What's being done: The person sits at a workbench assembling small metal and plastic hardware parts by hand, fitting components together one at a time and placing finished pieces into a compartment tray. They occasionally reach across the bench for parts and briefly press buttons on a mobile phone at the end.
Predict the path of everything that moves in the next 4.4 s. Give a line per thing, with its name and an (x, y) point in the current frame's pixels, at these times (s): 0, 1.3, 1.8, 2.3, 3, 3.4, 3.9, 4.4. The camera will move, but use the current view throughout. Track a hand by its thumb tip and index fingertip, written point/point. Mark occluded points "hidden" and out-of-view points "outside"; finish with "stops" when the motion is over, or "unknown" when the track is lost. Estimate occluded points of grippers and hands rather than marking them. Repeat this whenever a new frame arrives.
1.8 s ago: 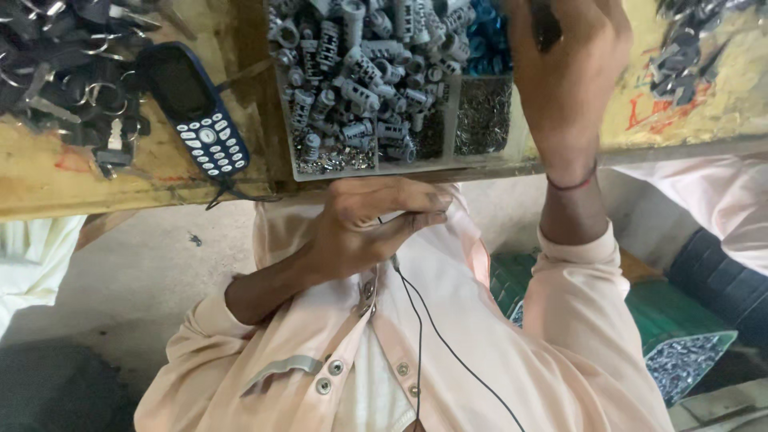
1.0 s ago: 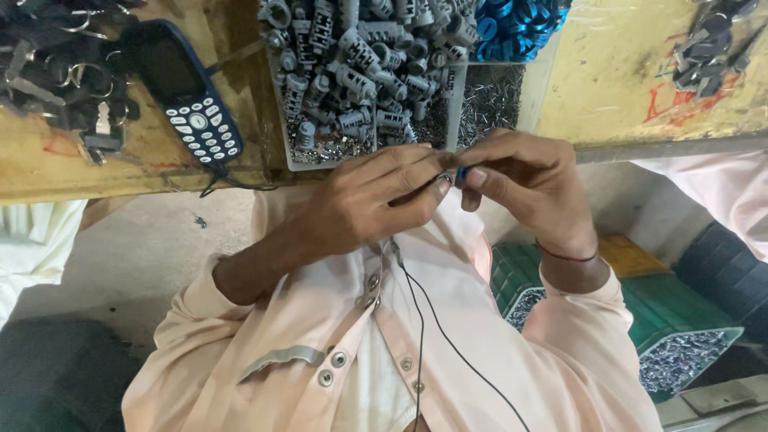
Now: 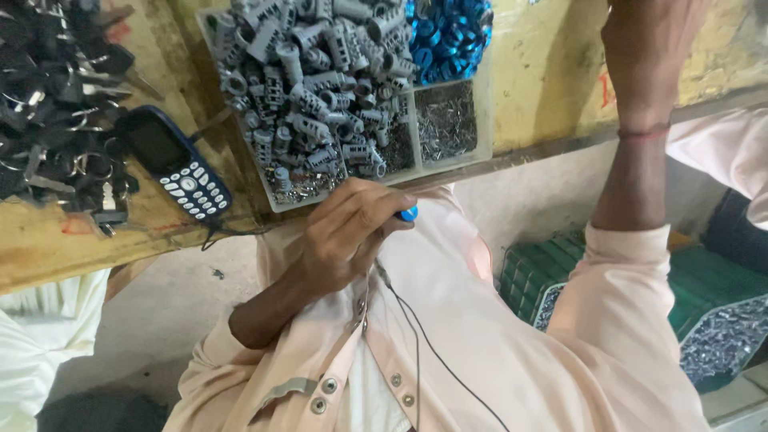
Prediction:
grey lock cylinder: (398, 212) hidden hidden (544, 57) stops
blue metal lock cap: (409, 214) (417, 199) hidden hidden (558, 66) stops
black-headed keys on a ring: hidden (477, 179) (443, 195) (493, 151) (570, 82) stops
left hand: (408, 220)/(406, 196) (410, 204)/(412, 181) (429, 220)/(420, 177) (401, 205)/(408, 173) (399, 220)/(407, 212) (398, 226)/(403, 219) (408, 215)/(398, 218) (408, 208)/(403, 185)
right hand: (645, 6)/outside (468, 185)/(461, 167) (460, 192)/(441, 139) (563, 17)/(553, 3) (418, 217)/(422, 197) (417, 76)/(425, 48) (426, 197)/(417, 184) (410, 188)/(404, 154)

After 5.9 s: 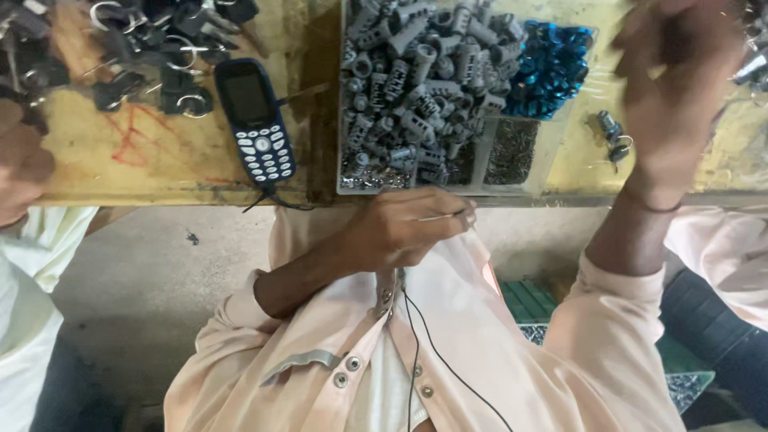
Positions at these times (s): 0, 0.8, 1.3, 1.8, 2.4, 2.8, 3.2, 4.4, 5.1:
black-headed keys on a ring: (619, 148) (619, 148) (619, 148) (619, 148) (619, 148) (619, 148) (594, 150) hidden hidden
grey lock cylinder: hidden hidden (477, 197) (469, 205) (461, 215) (457, 222) (466, 230) hidden hidden
blue metal lock cap: hidden hidden (490, 202) (484, 195) (468, 223) (469, 224) (477, 230) hidden hidden
left hand: (441, 230)/(465, 223) (451, 204)/(463, 196) (458, 218)/(467, 208) (455, 217)/(456, 214) (462, 233)/(478, 210) (463, 227)/(477, 208) (470, 235)/(487, 215) (395, 223)/(390, 213) (258, 172)/(267, 152)
right hand: (585, 57)/(579, 55) (562, 47)/(569, 29) (495, 208)/(493, 186) (494, 204)/(485, 181) (475, 233)/(471, 195) (605, 179)/(626, 168) (584, 171)/(601, 167) (546, 163)/(564, 137) (459, 175)/(459, 171)

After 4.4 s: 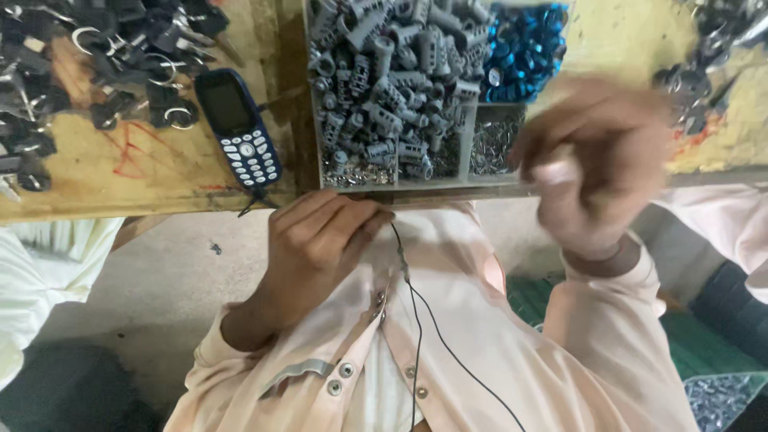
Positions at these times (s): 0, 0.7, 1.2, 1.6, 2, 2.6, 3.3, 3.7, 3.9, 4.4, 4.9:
left hand: (384, 219)/(378, 208) (252, 178)/(259, 157) (258, 178)/(261, 161) (254, 179)/(260, 158) (246, 181)/(253, 158) (237, 182)/(253, 161) (350, 199)/(352, 184) (345, 194)/(351, 182) (351, 191)/(349, 178) (439, 189)/(448, 178) (441, 202)/(460, 179)
right hand: (525, 145)/(542, 116) (451, 167)/(451, 162) (448, 171)/(448, 164) (446, 175)/(440, 166) (445, 172)/(442, 165) (460, 172)/(455, 164) (454, 174)/(465, 165) (453, 164)/(459, 159) (460, 169)/(459, 163) (471, 193)/(467, 190) (468, 195)/(459, 190)

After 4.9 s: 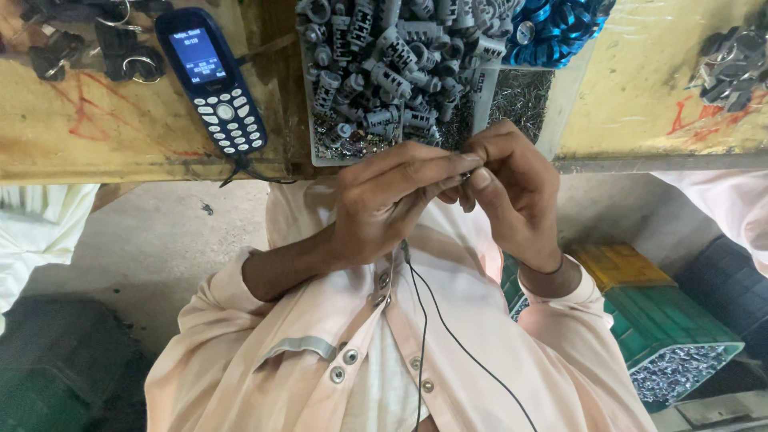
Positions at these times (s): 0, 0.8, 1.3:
left hand: (449, 177)/(474, 153) (235, 121)/(221, 106) (251, 131)/(243, 131)
right hand: (479, 169)/(469, 163) (508, 129)/(514, 124) (537, 121)/(544, 118)

